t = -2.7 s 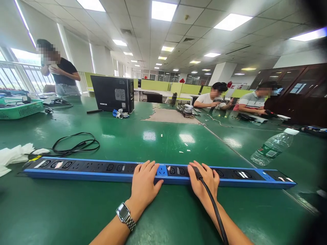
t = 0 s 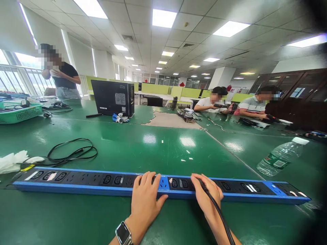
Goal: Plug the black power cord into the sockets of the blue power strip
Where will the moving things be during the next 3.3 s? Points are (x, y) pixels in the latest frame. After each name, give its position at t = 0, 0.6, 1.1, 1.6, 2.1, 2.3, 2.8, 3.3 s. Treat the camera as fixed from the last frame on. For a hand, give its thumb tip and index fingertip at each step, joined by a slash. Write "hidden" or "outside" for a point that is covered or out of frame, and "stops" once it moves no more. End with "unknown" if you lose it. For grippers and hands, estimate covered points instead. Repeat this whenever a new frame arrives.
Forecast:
black power cord with plug: (203, 185) (201, 185) (196, 188) (165, 184) (167, 184) (169, 183) (167, 183) (165, 184)
left hand: (165, 193)/(161, 176) (165, 193)/(162, 175) (165, 193)/(161, 174) (156, 190)/(157, 168) (159, 190)/(157, 168) (159, 190)/(157, 169) (160, 191)/(160, 170) (160, 187)/(165, 176)
right hand: (193, 178)/(191, 177) (193, 177)/(190, 177) (188, 176)/(183, 182) (158, 175)/(159, 178) (159, 181)/(162, 176) (160, 179)/(163, 174) (159, 180)/(160, 176) (171, 191)/(172, 173)

